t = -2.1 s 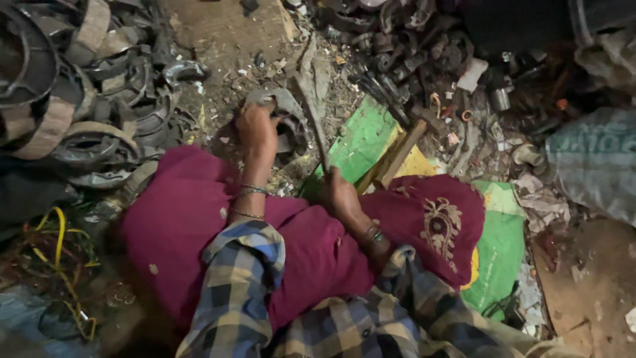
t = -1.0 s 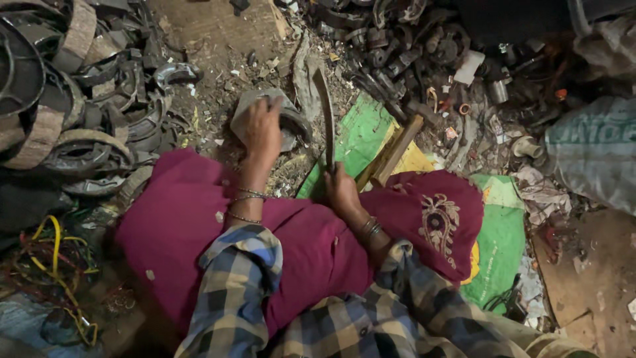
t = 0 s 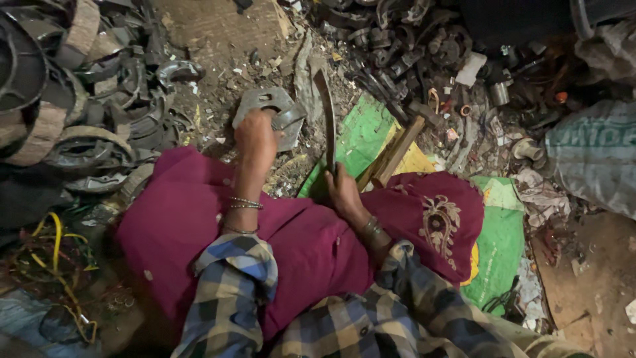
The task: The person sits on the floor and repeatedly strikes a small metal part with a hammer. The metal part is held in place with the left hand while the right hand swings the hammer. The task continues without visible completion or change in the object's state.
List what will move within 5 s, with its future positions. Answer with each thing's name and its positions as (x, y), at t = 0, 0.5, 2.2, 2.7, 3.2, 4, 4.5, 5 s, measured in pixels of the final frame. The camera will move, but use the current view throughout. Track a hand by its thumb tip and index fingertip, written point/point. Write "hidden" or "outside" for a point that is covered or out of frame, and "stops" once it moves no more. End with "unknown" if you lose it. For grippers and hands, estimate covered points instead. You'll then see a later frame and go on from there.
long curved metal blade: (329, 121) (335, 124) (338, 118) (318, 121) (338, 138) (345, 114) (337, 119) (315, 126)
left hand: (280, 132)/(272, 116) (279, 133)/(271, 126) (277, 132)/(274, 129) (273, 128)/(275, 130) (275, 126)/(277, 127) (273, 125)/(274, 128) (267, 124)/(268, 126) (270, 122)/(271, 123)
right hand: (325, 170)/(334, 161) (323, 177)/(332, 168) (337, 172)/(343, 164) (329, 179)/(337, 173) (340, 172)/(344, 166) (339, 166)/(348, 163) (337, 173)/(345, 167) (329, 176)/(335, 167)

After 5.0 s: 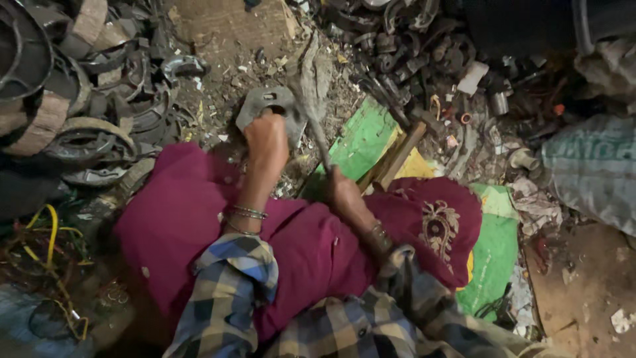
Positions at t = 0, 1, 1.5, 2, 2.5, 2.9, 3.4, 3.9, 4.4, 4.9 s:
long curved metal blade: (315, 127) (477, 188) (461, 125) (341, 115) (328, 130) (328, 131) (360, 140) (466, 169) (472, 165) (448, 142)
small curved metal brake shoe: (286, 123) (287, 126) (285, 126) (285, 127) (290, 125) (286, 120) (294, 122) stops
left hand: (271, 121)/(272, 123) (280, 134)/(281, 130) (272, 130)/(275, 130) (277, 137)/(272, 133) (299, 137)/(279, 140) (274, 98)/(269, 134) (285, 102)/(280, 124) (288, 105)/(286, 132) (282, 102)/(279, 126) (283, 101)/(281, 127)
right hand: (327, 178)/(334, 169) (360, 173)/(364, 174) (364, 173)/(370, 164) (336, 173)/(346, 164) (323, 175)/(333, 172) (324, 176)/(332, 173) (332, 185)/(341, 174) (358, 186)/(361, 178) (363, 188)/(365, 178) (353, 185)/(358, 177)

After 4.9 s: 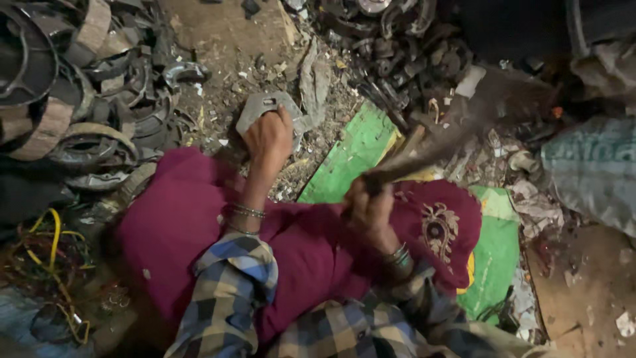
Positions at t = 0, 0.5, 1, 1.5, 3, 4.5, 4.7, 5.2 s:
long curved metal blade: (447, 144) (444, 132) (420, 117) (345, 114) (316, 136) (497, 201) (321, 131) (404, 152)
right hand: (353, 189)/(358, 180) (363, 188)/(369, 178) (364, 183)/(366, 173) (339, 184)/(348, 174) (332, 194)/(335, 184) (379, 186)/(369, 184) (330, 193)/(334, 184) (352, 183)/(353, 180)

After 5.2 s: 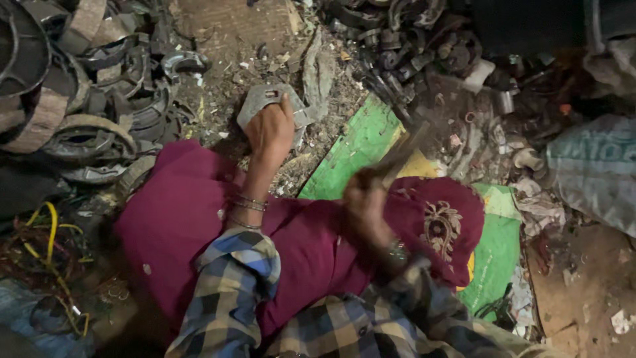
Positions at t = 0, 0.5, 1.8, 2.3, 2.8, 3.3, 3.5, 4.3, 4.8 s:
long curved metal blade: (407, 147) (486, 195) (344, 117) (320, 125) (315, 126) (316, 123) (369, 108) (391, 141) (464, 192)
right hand: (354, 178)/(355, 175) (362, 178)/(364, 179) (340, 178)/(349, 169) (329, 190)/(337, 181) (329, 185)/(335, 179) (332, 182)/(338, 176) (350, 180)/(357, 172) (342, 178)/(347, 174) (350, 184)/(355, 176)

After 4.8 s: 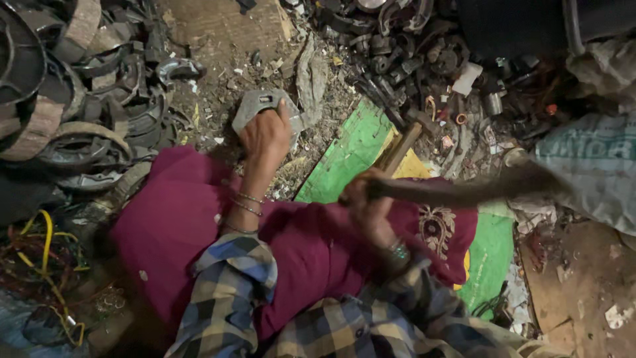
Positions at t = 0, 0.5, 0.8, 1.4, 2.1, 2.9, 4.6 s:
long curved metal blade: (457, 192) (487, 185) (325, 130) (334, 119) (473, 157) (306, 124) (310, 124)
right hand: (345, 187)/(350, 179) (353, 189)/(358, 181) (328, 189)/(334, 180) (334, 187)/(342, 180) (363, 186)/(366, 179) (326, 182)/(333, 176) (323, 188)/(328, 176)

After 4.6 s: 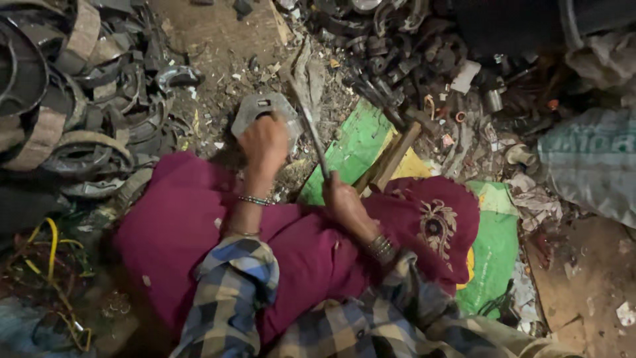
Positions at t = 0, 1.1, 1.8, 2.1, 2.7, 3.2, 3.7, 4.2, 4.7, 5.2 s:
long curved metal blade: (310, 126) (306, 127) (346, 113) (461, 203) (419, 170) (305, 134) (302, 135) (303, 128) (313, 124) (308, 129)
small curved metal brake shoe: (289, 128) (288, 129) (289, 127) (289, 127) (289, 126) (274, 125) (276, 127) (281, 130) stops
left hand: (277, 110)/(274, 132) (275, 107)/(274, 132) (277, 107)/(272, 130) (277, 107)/(274, 131) (275, 104)/(273, 130) (258, 103)/(256, 127) (260, 105)/(264, 132) (263, 102)/(265, 132) stops
right hand: (325, 189)/(329, 177) (329, 180)/(334, 175) (338, 179)/(346, 175) (368, 177)/(366, 175) (343, 181)/(346, 177) (314, 186)/(323, 178) (312, 186)/(320, 177) (315, 182)/(323, 175) stops

